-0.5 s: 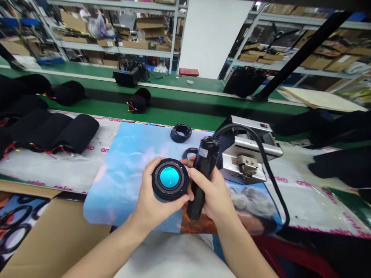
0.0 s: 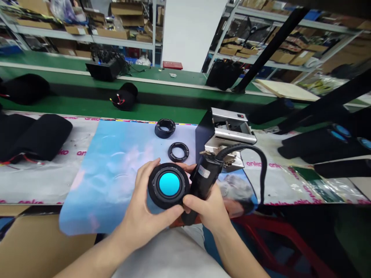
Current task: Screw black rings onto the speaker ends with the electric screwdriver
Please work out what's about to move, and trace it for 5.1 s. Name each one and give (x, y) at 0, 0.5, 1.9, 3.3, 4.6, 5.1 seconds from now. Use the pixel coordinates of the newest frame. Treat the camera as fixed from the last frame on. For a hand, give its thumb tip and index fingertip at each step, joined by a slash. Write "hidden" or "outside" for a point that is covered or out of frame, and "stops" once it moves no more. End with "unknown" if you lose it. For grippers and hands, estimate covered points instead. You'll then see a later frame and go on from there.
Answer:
black electric screwdriver: (202, 185) (206, 174) (177, 160) (177, 159) (334, 110) outside
black cylindrical speaker with blue ends: (169, 186) (157, 188) (152, 174) (151, 175) (206, 174) (206, 174)
black plastic ring: (179, 151) (179, 151) (152, 173) (153, 174) (206, 174) (205, 173)
left hand: (177, 203)/(160, 161) (170, 209)/(158, 161) (169, 198)/(147, 150) (172, 214)/(148, 152) (225, 196)/(206, 155) (222, 195)/(205, 155)
right hand: (179, 197)/(179, 167) (183, 177)/(183, 156) (155, 193)/(158, 151) (159, 192)/(163, 161) (338, 90)/(281, 115) unknown

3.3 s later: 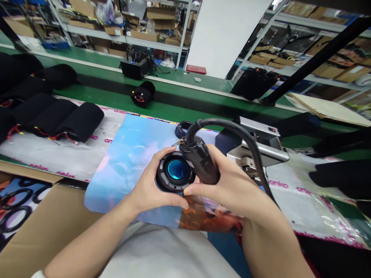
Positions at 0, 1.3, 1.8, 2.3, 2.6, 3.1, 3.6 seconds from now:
black electric screwdriver: (202, 161) outside outside outside (353, 121) outside hidden
black cylindrical speaker with blue ends: (176, 171) (230, 181) stops
black plastic ring: (176, 171) (231, 181) stops
left hand: (192, 212)/(174, 149) (249, 207)/(231, 162) (245, 206)/(230, 162) (242, 203)/(231, 163) (242, 204)/(230, 162) (245, 205)/(230, 161) (248, 210)/(228, 161)
right hand: (181, 188)/(187, 160) outside/(331, 133) unknown

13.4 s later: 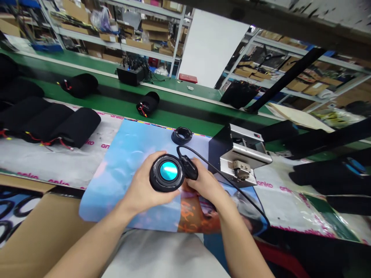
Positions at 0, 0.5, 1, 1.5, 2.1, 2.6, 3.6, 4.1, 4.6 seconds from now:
black electric screwdriver: (189, 168) (213, 165) (200, 162) (197, 164) (212, 167) outside (341, 133) (322, 120) outside
black cylindrical speaker with blue ends: (168, 173) (169, 171) (171, 170) (171, 171) (171, 170) (198, 172) (219, 178) (221, 177) (218, 175)
black plastic ring: (194, 161) (189, 161) (174, 169) (174, 169) (172, 169) (196, 171) (215, 177) (216, 177) (214, 174)
left hand: (175, 186)/(167, 153) (178, 192)/(173, 152) (182, 196)/(173, 150) (182, 198)/(173, 151) (188, 190)/(170, 150) (208, 187)/(197, 154) (232, 197)/(219, 161) (237, 199)/(223, 162) (230, 195)/(219, 160)
right hand: (184, 176)/(186, 162) (186, 178)/(191, 149) (177, 185)/(180, 150) (176, 183)/(183, 161) (189, 174)/(193, 150) outside/(350, 146) unknown

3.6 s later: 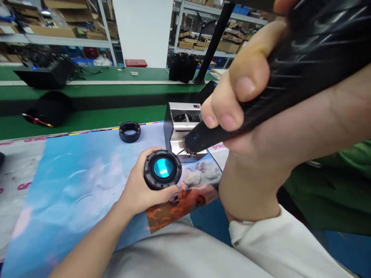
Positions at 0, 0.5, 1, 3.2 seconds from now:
black electric screwdriver: (224, 89) (206, 81) (271, 93) hidden
left hand: (177, 185)/(161, 151) (180, 186)/(163, 151) (176, 183)/(161, 150) (176, 184)/(154, 145)

